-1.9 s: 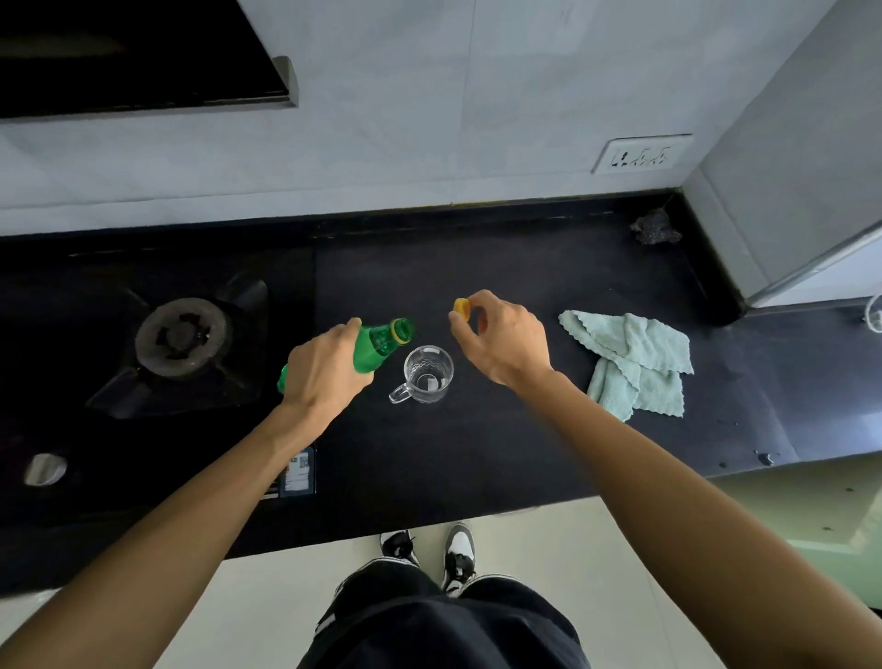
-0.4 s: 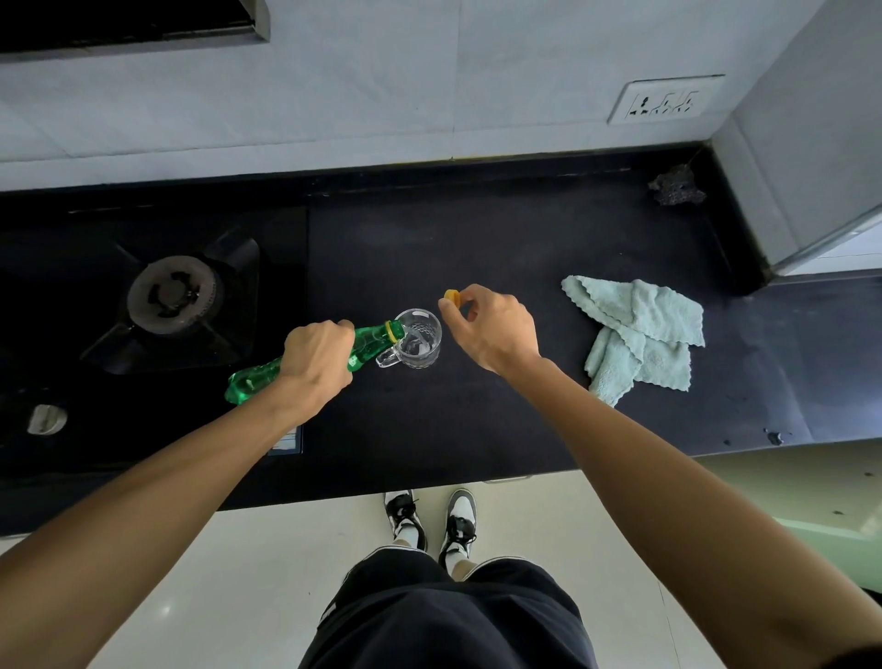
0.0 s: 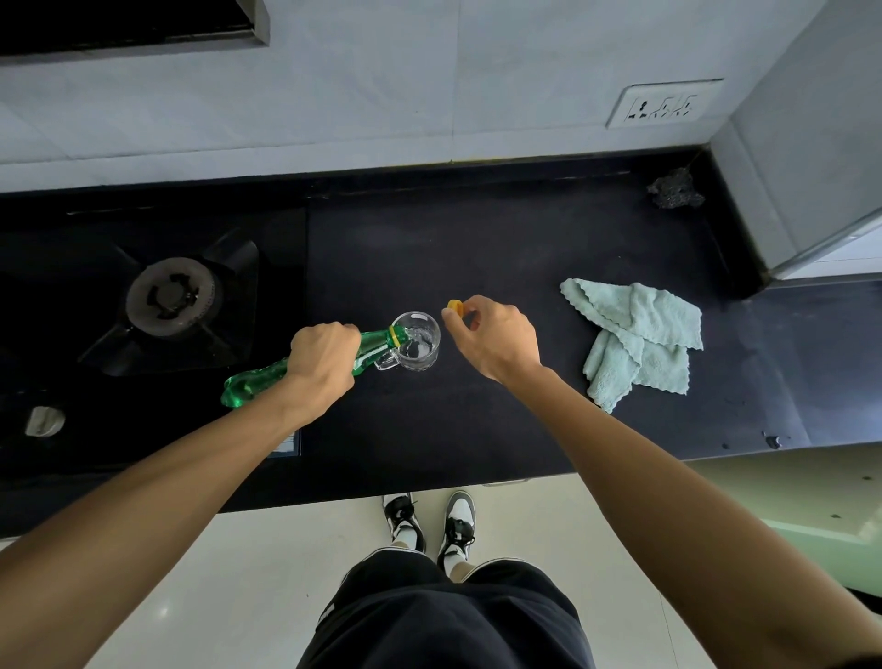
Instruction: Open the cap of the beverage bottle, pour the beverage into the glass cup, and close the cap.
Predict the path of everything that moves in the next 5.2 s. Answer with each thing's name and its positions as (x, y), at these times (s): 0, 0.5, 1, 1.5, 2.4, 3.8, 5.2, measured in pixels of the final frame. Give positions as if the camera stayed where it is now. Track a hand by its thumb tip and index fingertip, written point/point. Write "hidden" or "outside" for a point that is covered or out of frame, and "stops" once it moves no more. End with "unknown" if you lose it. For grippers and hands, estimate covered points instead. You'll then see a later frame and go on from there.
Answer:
green plastic beverage bottle: (314, 366) (310, 365) (308, 367) (308, 369) (314, 368) (346, 336) (337, 307)
yellow bottle cap: (455, 308) (457, 312) (459, 314) (461, 314) (460, 312) (383, 289) (409, 280)
left hand: (331, 365)/(338, 345) (327, 362)/(341, 351) (322, 369)/(339, 357) (324, 375)/(339, 361) (332, 374)/(339, 357) (385, 343)/(343, 307) (370, 327)/(351, 268)
right hand: (451, 301)/(463, 322) (454, 305)/(466, 326) (455, 308)/(466, 328) (457, 309)/(470, 330) (457, 304)/(469, 329) (377, 293)/(395, 291) (402, 268)/(441, 287)

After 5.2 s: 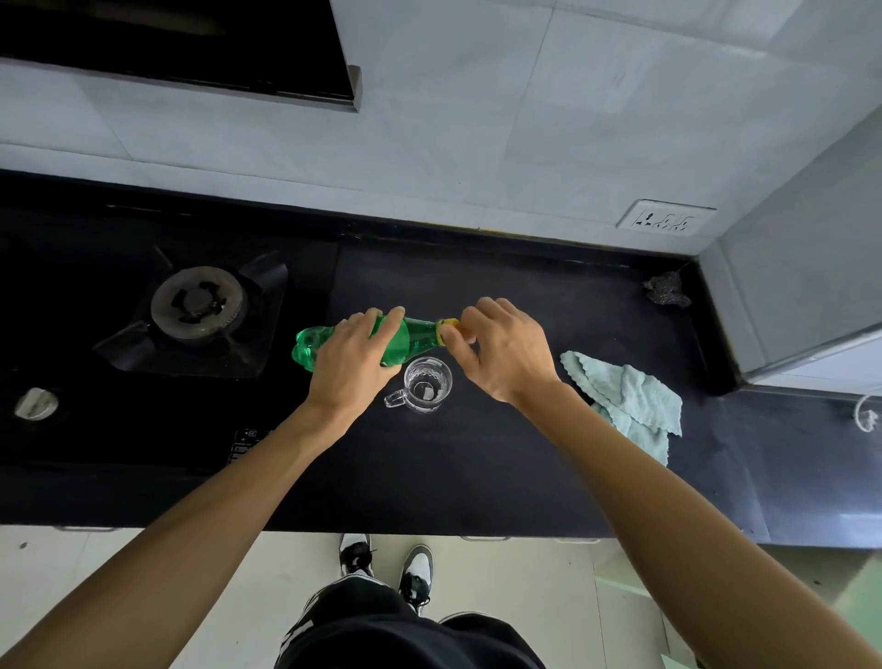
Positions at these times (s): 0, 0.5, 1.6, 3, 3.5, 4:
green plastic beverage bottle: (369, 342) (370, 348) (375, 345) (372, 324) (366, 326) (367, 320)
yellow bottle cap: (448, 331) (444, 343) (440, 324) (435, 316) hidden hidden
left hand: (394, 365)/(392, 310) (394, 372)/(394, 319) (395, 368)/(391, 318) (392, 344)/(390, 293) stops
right hand: (446, 320)/(473, 342) (438, 314)/(475, 350) (424, 311)/(460, 342) (418, 300)/(457, 318) (433, 289)/(450, 331) (424, 279)/(444, 322)

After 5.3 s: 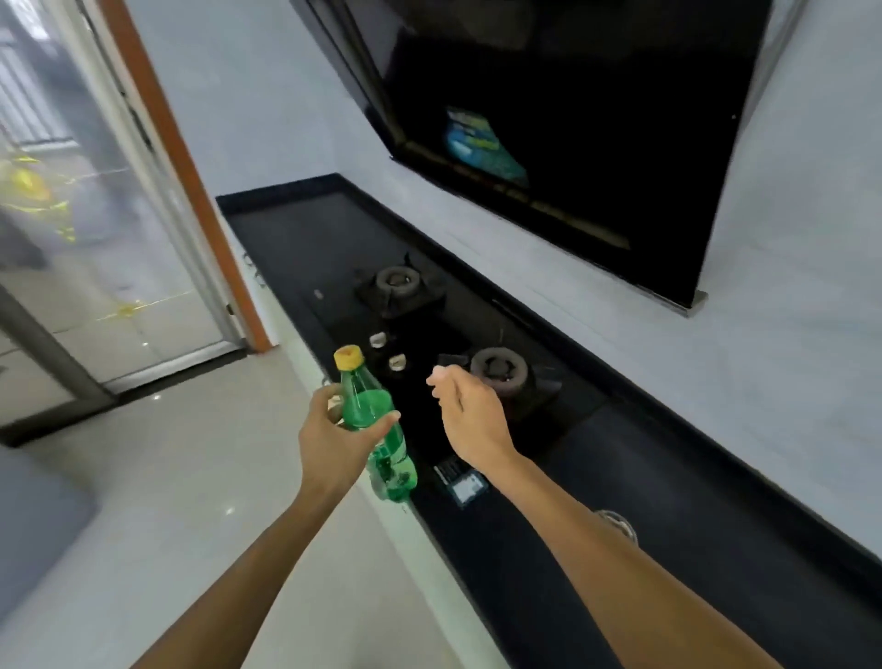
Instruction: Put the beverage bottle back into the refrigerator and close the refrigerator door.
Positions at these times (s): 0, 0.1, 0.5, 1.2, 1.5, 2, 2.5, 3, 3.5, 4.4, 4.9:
green plastic beverage bottle: (376, 429) (323, 427) (13, 444) outside outside outside outside hidden hidden hidden outside
yellow bottle cap: (349, 357) (284, 354) outside outside outside hidden hidden hidden hidden hidden hidden
left hand: (395, 414)/(355, 389) (341, 408)/(295, 390) (25, 408)/outside outside outside outside unknown
right hand: (440, 372)/(429, 390) (389, 365)/(377, 383) (104, 334)/(86, 357) outside outside outside outside outside outside outside outside

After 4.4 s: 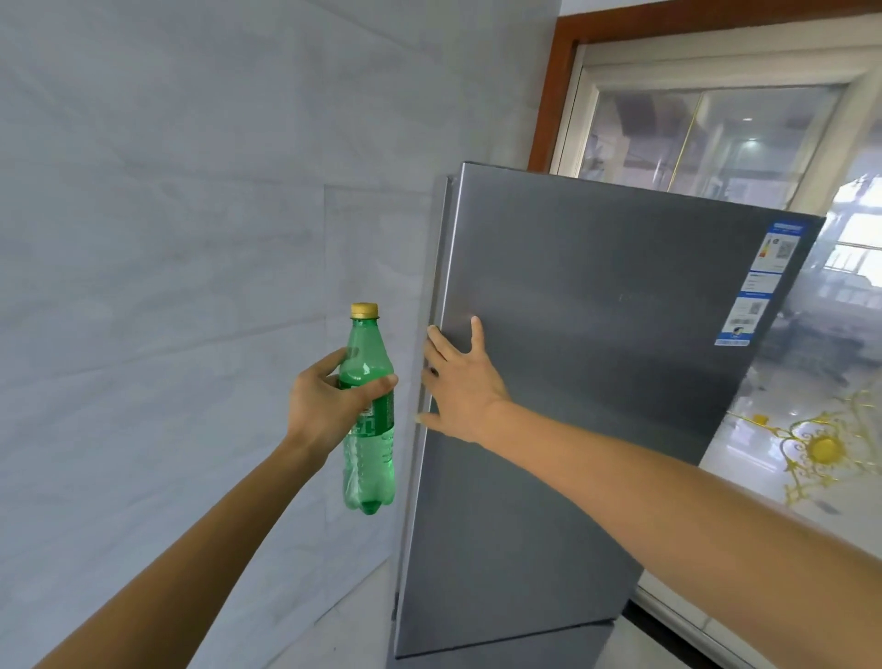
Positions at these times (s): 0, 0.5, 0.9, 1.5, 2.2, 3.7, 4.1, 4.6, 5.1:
green plastic beverage bottle: (368, 414) (419, 500) outside outside outside (564, 420) (558, 400) (544, 386) (537, 373)
yellow bottle cap: (364, 310) (424, 370) (707, 588) outside outside (580, 343) (576, 337) (559, 332) (553, 325)
gray upper refrigerator door: (579, 407) (618, 474) (721, 589) outside (821, 475) stops
left hand: (393, 378)/(358, 349) (460, 455)/(405, 407) outside/(612, 596) outside outside (591, 399)/(568, 379) (580, 388)/(565, 370) (565, 378)/(547, 353) (558, 368)/(544, 345)
right hand: (416, 407)/(428, 361) (488, 510)/(486, 439) outside/(678, 589) outside outside (614, 368)/(591, 367) (610, 365)/(584, 366) (592, 351)/(572, 354) (582, 342)/(564, 346)

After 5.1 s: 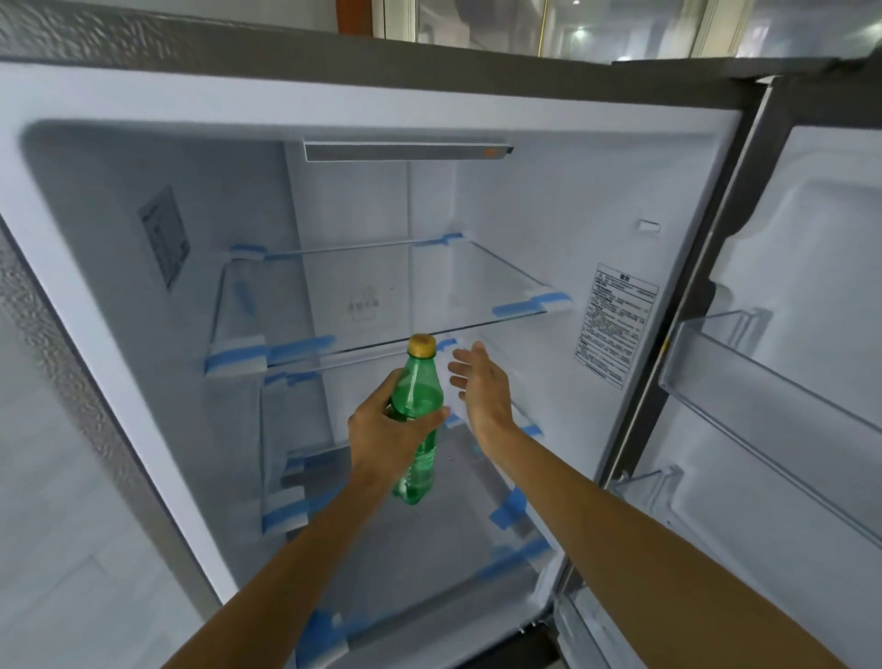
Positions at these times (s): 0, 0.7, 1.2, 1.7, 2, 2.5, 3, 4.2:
green plastic beverage bottle: (416, 421) (395, 383) (382, 367) stops
yellow bottle cap: (422, 345) (391, 314) (377, 298) (380, 306) stops
left hand: (447, 409)/(417, 372) (418, 370)/(390, 350) (399, 357)/(376, 334) (397, 370)/(351, 358) (383, 381)/(386, 391) (385, 454)/(399, 448) (568, 646)/(566, 597) unknown
right hand: (475, 345)/(450, 354) (454, 328)/(433, 333) (453, 326)/(434, 334) (458, 341)/(443, 348) (454, 364)/(437, 374) (501, 426)/(479, 434) (682, 546)/(636, 567) unknown

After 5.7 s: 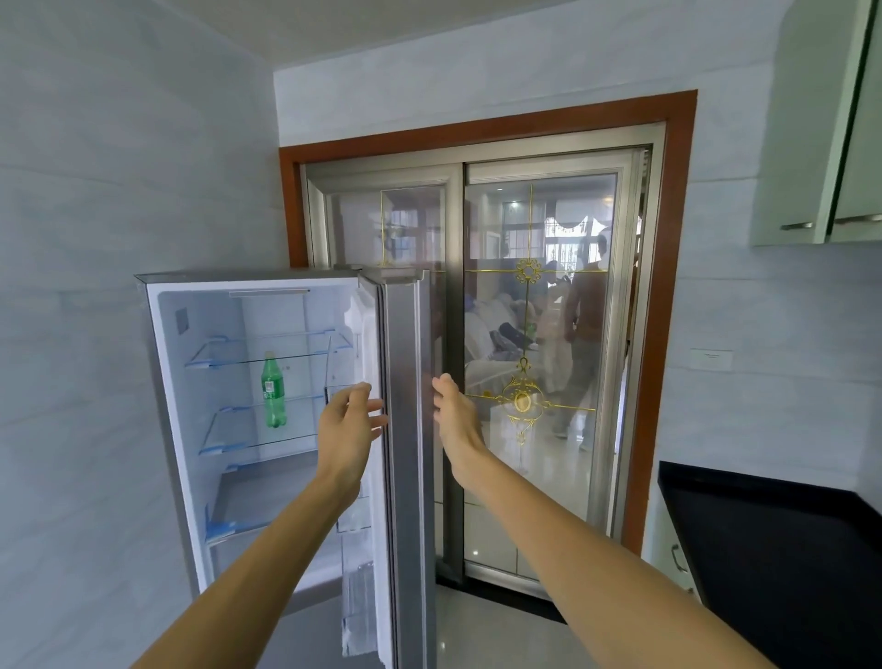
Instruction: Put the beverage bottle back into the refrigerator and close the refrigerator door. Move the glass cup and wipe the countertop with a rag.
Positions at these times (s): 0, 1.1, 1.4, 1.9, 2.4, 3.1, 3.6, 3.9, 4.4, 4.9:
gray upper refrigerator door: (393, 469) (276, 446) (249, 427) (252, 410) (262, 396) (273, 389) (258, 377) (258, 377) hidden hidden
left hand: (360, 384)/(370, 381) (147, 385)/(171, 383) (121, 381)/(144, 376) (126, 369)/(147, 372) (172, 358)/(191, 360) (147, 363)/(162, 364) (62, 416)/(74, 416) outside outside unknown
right hand: (439, 378)/(433, 380) (239, 374)/(225, 379) (197, 361)/(199, 365) (195, 346)/(198, 350) (207, 347)/(194, 355) (201, 345)/(202, 346) (120, 391)/(110, 397) outside outside unknown

